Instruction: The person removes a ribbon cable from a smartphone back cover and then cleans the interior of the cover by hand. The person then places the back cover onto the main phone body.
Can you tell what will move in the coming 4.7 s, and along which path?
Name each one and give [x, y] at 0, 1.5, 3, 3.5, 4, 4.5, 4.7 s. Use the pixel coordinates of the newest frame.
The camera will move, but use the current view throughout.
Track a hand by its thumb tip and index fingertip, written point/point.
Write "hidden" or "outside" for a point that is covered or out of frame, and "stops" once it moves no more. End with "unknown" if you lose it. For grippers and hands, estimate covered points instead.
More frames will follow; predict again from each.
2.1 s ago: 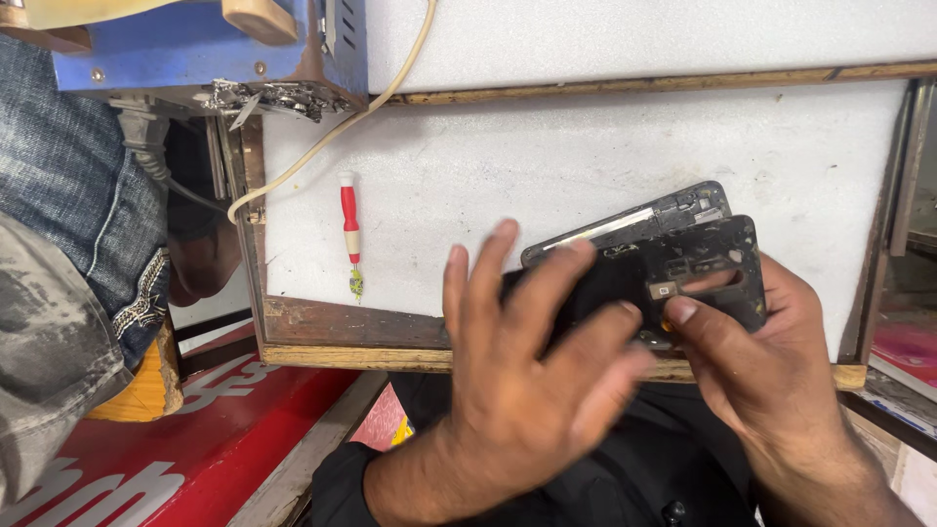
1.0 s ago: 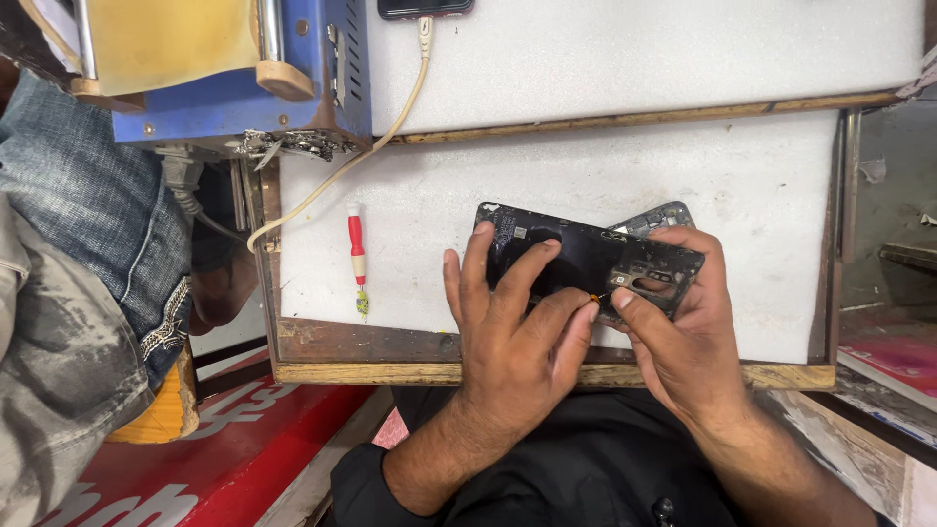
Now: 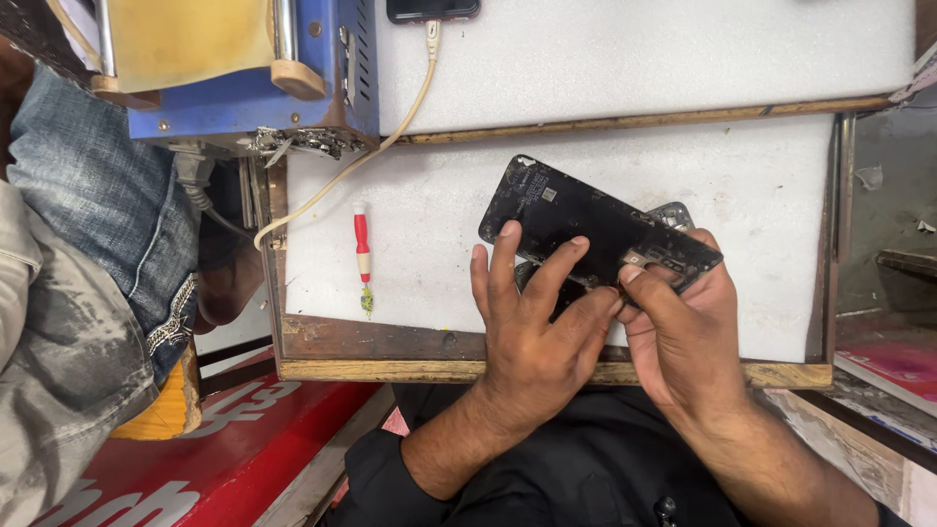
black phone back cover: [597, 234] [559, 306] [579, 321] stops
left hand: [614, 306]/[606, 297] [572, 320]/[555, 270] [592, 327]/[569, 301] [599, 333]/[578, 307] [598, 314]/[577, 289] [593, 317]/[570, 287] [601, 323]/[578, 293]
right hand: [631, 266]/[653, 243] [588, 330]/[584, 261] [614, 335]/[643, 263] [626, 335]/[654, 274] [620, 332]/[648, 269] [623, 338]/[633, 309] [627, 324]/[639, 315]

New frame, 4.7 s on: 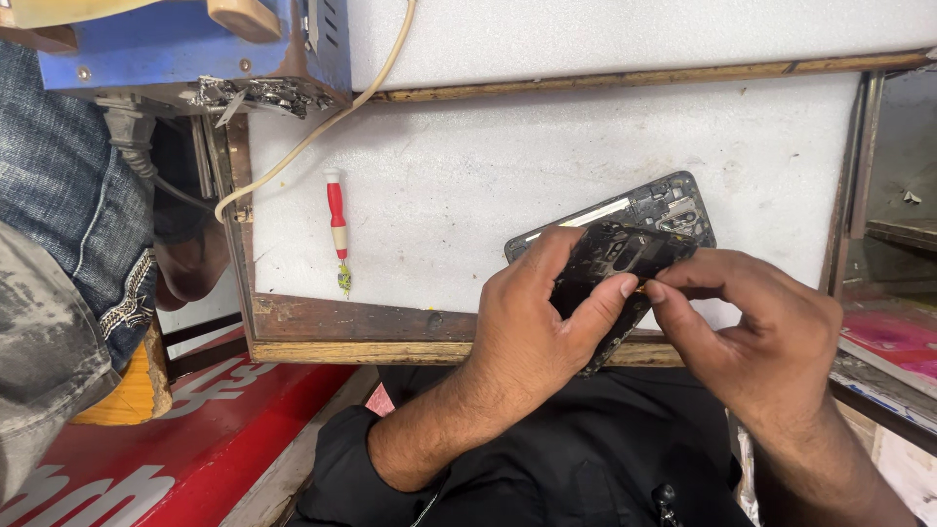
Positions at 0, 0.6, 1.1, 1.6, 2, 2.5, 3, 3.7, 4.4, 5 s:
left hand: [628, 284]/[599, 250] [631, 290]/[603, 230] [636, 306]/[616, 240] [635, 306]/[614, 239] [626, 296]/[604, 233] [626, 301]/[600, 241] [616, 293]/[598, 253] [625, 301]/[605, 270] [626, 293]/[602, 263] [630, 310]/[610, 272]
right hand: [655, 284]/[671, 273] [670, 287]/[680, 280] [693, 325]/[669, 296] [672, 340]/[669, 312] [639, 334]/[654, 299] [644, 304]/[655, 291] [643, 312]/[651, 282] [660, 305]/[657, 294] [674, 296]/[674, 269] [658, 292]/[678, 282]

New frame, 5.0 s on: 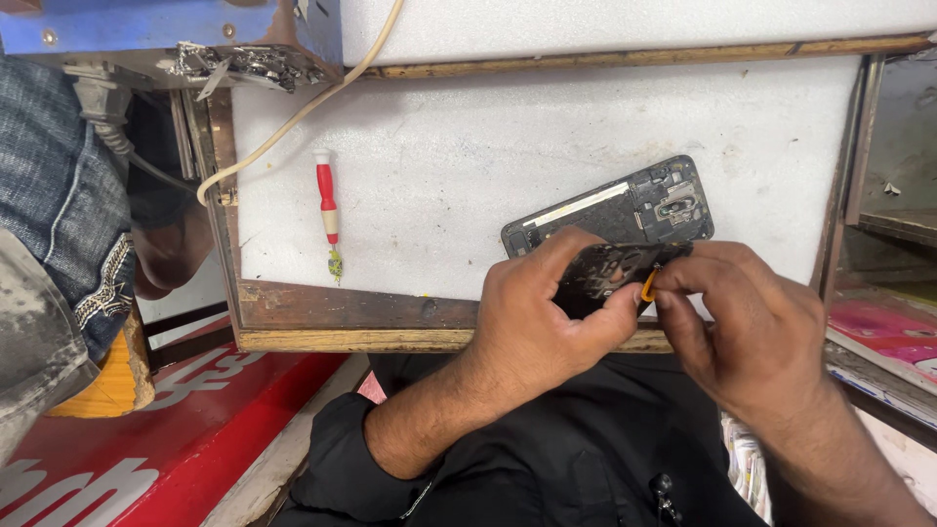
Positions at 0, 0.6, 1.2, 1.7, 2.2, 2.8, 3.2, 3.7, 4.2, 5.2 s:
black phone back cover: [608, 281] [604, 286] [602, 282] [604, 289] [602, 292] [612, 287] [618, 290] [627, 276] [636, 276] [622, 269]
left hand: [629, 297]/[609, 259] [630, 306]/[612, 271] [621, 281]/[604, 269] [622, 284]/[601, 259] [622, 278]/[611, 264] [630, 278]/[616, 251] [626, 284]/[603, 212] [645, 283]/[630, 267] [652, 271]/[641, 253] [649, 277]/[631, 199]
right hand: [656, 279]/[676, 269] [668, 287]/[698, 261] [648, 297]/[669, 234] [653, 283]/[663, 227] [648, 284]/[665, 223] [653, 284]/[676, 220] [655, 280]/[676, 232] [666, 281]/[751, 236] [670, 274]/[692, 218] [672, 262]/[682, 239]

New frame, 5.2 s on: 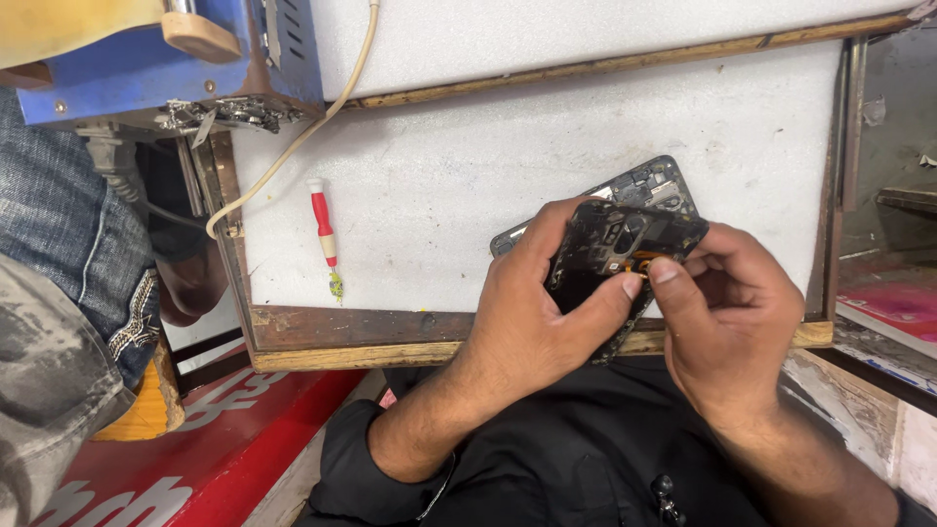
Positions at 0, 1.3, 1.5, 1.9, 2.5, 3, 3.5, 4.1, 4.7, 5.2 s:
black phone back cover: [609, 275] [599, 278] [602, 279] [592, 279] [595, 285] [597, 290] [601, 293] [582, 294] [587, 300] [584, 291]
left hand: [632, 283]/[610, 206] [618, 277]/[591, 227] [624, 279]/[598, 225] [611, 276]/[594, 206] [612, 285]/[595, 220] [617, 288]/[596, 232] [625, 285]/[600, 247] [597, 259]/[583, 225] [598, 282]/[592, 255] [607, 272]/[571, 237]
right hand: [661, 265]/[669, 241] [639, 294]/[634, 247] [634, 284]/[632, 250] [633, 285]/[632, 244] [627, 290]/[628, 250] [640, 284]/[637, 260] [641, 287]/[634, 267] [623, 283]/[616, 254] [622, 281]/[606, 264] [623, 287]/[606, 267]

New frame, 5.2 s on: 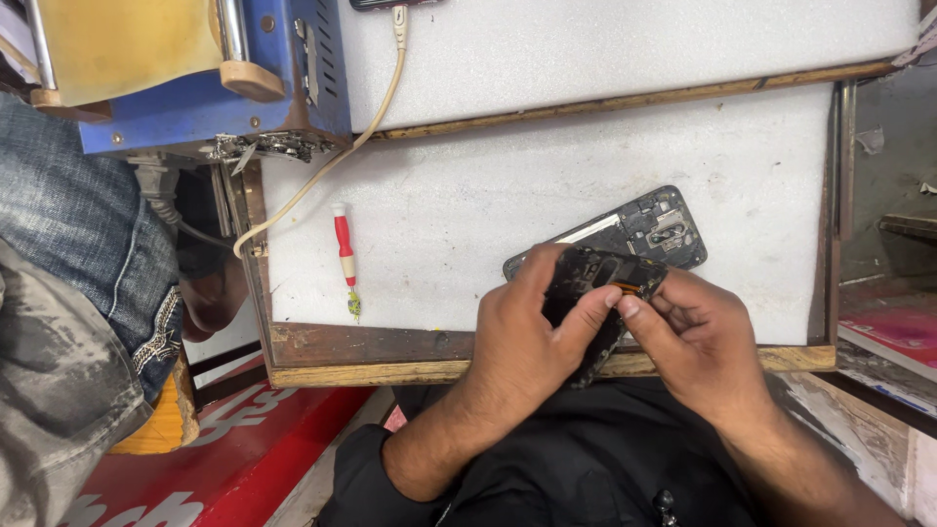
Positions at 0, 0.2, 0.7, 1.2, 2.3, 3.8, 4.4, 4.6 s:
black phone back cover: [591, 310] [595, 308] [597, 316] [614, 300] [566, 367] [534, 389] [542, 376] [559, 388]
left hand: [614, 293]/[579, 259] [616, 296]/[587, 258] [614, 310]/[594, 252] [627, 309]/[608, 246] [583, 363]/[580, 297] [552, 387]/[543, 327] [558, 364]/[552, 305] [581, 384]/[575, 337]
right hand: [630, 307]/[613, 287] [631, 300]/[617, 286] [633, 297]/[615, 283] [644, 297]/[634, 289] [629, 325]/[618, 297] [761, 287]/[758, 263] [792, 288]/[788, 260] [628, 339]/[619, 300]

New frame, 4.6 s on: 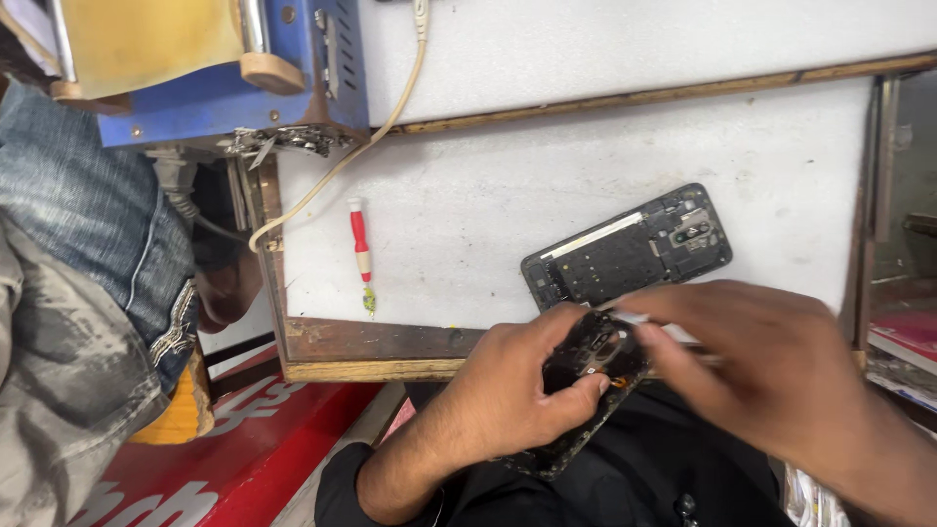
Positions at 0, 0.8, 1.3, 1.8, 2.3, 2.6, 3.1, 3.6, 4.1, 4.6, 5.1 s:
black phone back cover: [574, 388] [574, 396] [455, 228] stops
opened smartphone body: [627, 252] [627, 252] [627, 252] [643, 248] [664, 277] [663, 276] [666, 281] [686, 268] [710, 273] [714, 264] [733, 226]
left hand: [598, 385]/[592, 337] [598, 397]/[605, 331] [414, 249]/[404, 220] [622, 293]/[588, 214] [631, 308]/[631, 266] [595, 297]/[608, 267] [600, 285]/[610, 263] [618, 283]/[631, 249] [637, 293]/[664, 275] [640, 302]/[667, 268] [632, 350]/[668, 293]
right hand: [647, 340]/[639, 300] [635, 337]/[626, 314] [741, 246]/[722, 241] [663, 297]/[738, 206] [690, 280]/[663, 228] [693, 291]/[692, 234] [696, 299]/[709, 239] [716, 281]/[726, 229] [740, 304]/[752, 249] [748, 280]/[750, 227] [771, 231]/[751, 194]

